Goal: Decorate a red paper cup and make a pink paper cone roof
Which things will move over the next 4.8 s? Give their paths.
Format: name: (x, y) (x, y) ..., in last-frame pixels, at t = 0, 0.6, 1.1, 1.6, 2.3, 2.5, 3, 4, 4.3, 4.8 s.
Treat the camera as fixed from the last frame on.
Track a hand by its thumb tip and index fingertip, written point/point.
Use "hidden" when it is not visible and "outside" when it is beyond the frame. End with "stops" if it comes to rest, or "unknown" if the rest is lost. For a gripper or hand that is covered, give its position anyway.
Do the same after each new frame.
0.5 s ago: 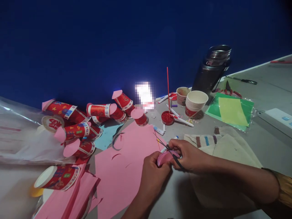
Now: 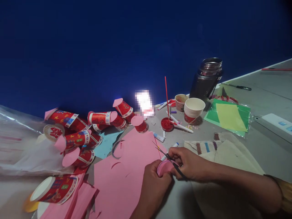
pink paper circle: (165, 168) (166, 162) (166, 164) (159, 158) (149, 155) (145, 155) (145, 155) (144, 158) (143, 159) (143, 161)
black-handled scissors: (168, 158) (172, 154) (176, 138) (173, 137) (167, 164) (167, 164) (169, 166) (169, 169) (170, 169) (171, 171)
left hand: (169, 174)/(169, 174) (166, 163)/(166, 171) (165, 166)/(164, 169) (158, 161)/(157, 164) unknown
right hand: (173, 175)/(172, 163) (176, 165)/(173, 156) (170, 156)/(169, 145) (168, 154)/(171, 148) (171, 182)/(181, 173) (171, 183)/(180, 176) (171, 179)/(176, 185) (175, 184)/(178, 192) (176, 183)/(178, 193) (178, 183)/(180, 194)

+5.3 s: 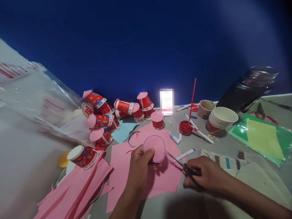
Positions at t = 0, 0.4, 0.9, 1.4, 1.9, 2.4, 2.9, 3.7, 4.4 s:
pink paper circle: (155, 148) (174, 177) (184, 176) (191, 177) (184, 178) (178, 187) (168, 156) (172, 168) (159, 157)
black-handled scissors: (184, 166) (188, 171) (168, 162) (167, 162) (161, 168) (156, 177) (236, 170) (249, 177) (249, 177)
left hand: (156, 148)/(156, 156) (175, 175)/(173, 172) (183, 175)/(183, 180) (187, 175)/(187, 190) (182, 177)/(180, 189) (180, 189)/(181, 197) (174, 160)/(165, 166) (169, 161)/(166, 160) (157, 151)/(154, 147)
right hand: (186, 183)/(199, 180) (187, 178)/(193, 180) (189, 182)/(190, 184) (188, 181)/(187, 182) (185, 183)/(188, 185) (192, 201)/(189, 203) (247, 178)/(239, 172) (181, 168)/(186, 169) unknown

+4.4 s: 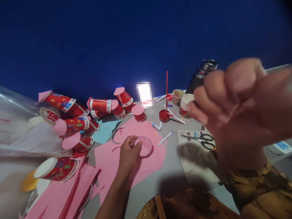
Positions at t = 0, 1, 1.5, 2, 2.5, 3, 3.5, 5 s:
pink paper circle: (144, 146) (145, 143) (142, 141) (118, 144) (107, 153) (127, 150) (128, 151) (136, 150)
small blue and white glue tube: (156, 127) (154, 125) (163, 121) (161, 127) (150, 130) (167, 141) (170, 136) (156, 130)
white marker with blue tip: (165, 138) (165, 138) (165, 138) (165, 138) (165, 138) (165, 138) (162, 140) (174, 124)
large pink paper sheet: (116, 161) (116, 161) (116, 161) (116, 161) (116, 161) (116, 161) (116, 161) (131, 165)
left hand: (142, 142)/(138, 139) (139, 144)/(137, 139) (137, 141)/(134, 139) (115, 148)/(109, 150) (104, 158)/(97, 159) (123, 153)/(119, 155) (124, 152)/(120, 155) (131, 152)/(128, 154)

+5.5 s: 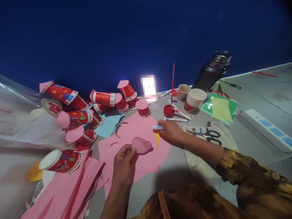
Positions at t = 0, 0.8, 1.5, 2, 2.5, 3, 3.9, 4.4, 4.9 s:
pink paper circle: (141, 145) (142, 143) (158, 133) (158, 135) (158, 134) (158, 135) (157, 135) (158, 135) (160, 140)
small blue and white glue tube: (158, 127) (171, 121) (174, 123) (173, 128) (173, 123) (173, 124) (167, 129) stops
small yellow paper piece: (158, 139) (163, 135) (165, 138) stops
large pink paper sheet: (137, 159) (126, 152) stops
left hand: (136, 147)/(132, 149) (138, 144)/(133, 147) (150, 132)/(148, 127) (157, 138)/(155, 125) (157, 136)/(156, 131) (150, 140)/(154, 132) (157, 142)/(160, 139) (156, 143)/(160, 140) (155, 143)/(159, 139)
right hand: (156, 130)/(159, 129) (168, 125)/(171, 123) (170, 124)/(169, 121) (168, 130)/(168, 128) (169, 125)/(169, 123) (169, 126)/(168, 124) (164, 132)/(164, 129) (164, 134)/(163, 131) (164, 133)/(163, 131)

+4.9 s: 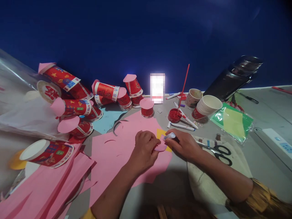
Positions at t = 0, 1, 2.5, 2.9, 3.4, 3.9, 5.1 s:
small blue and white glue tube: (170, 136) (169, 132) (169, 135) (166, 138) (169, 131) (167, 130) (167, 137)
right hand: (166, 139)/(166, 137) (166, 135)/(165, 133) (166, 136)/(165, 134) (164, 140)/(163, 138) (165, 134)/(165, 133) (163, 132)/(164, 131) (164, 139)/(163, 137)

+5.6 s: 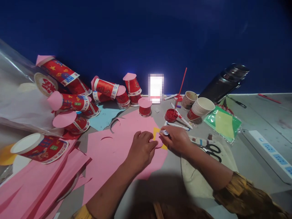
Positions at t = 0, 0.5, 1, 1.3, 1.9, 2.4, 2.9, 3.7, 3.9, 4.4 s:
pink paper circle: (158, 142) (155, 138) (152, 134) (154, 135) (158, 145) (158, 145) (158, 147) (159, 151) (158, 152) (163, 156)
small blue and white glue tube: (165, 133) (173, 131) (173, 133) (173, 133) (173, 133) hidden hidden hidden hidden hidden
left hand: (153, 145)/(158, 145) (148, 140)/(155, 138) (143, 138)/(154, 135) (146, 140)/(156, 137) (151, 137)/(147, 138) (154, 139)/(150, 138) (157, 141)/(155, 136) (156, 143)/(153, 147) (155, 144)/(153, 147) (162, 148)/(158, 147)
right hand: (161, 135)/(161, 134) (169, 134)/(169, 133) (168, 135)/(171, 131) (160, 143)/(162, 152) (165, 147)/(171, 152) (166, 143)/(166, 149) (166, 143)/(165, 149) (165, 147)/(166, 153) (164, 147)/(165, 152) (164, 146)/(164, 148)

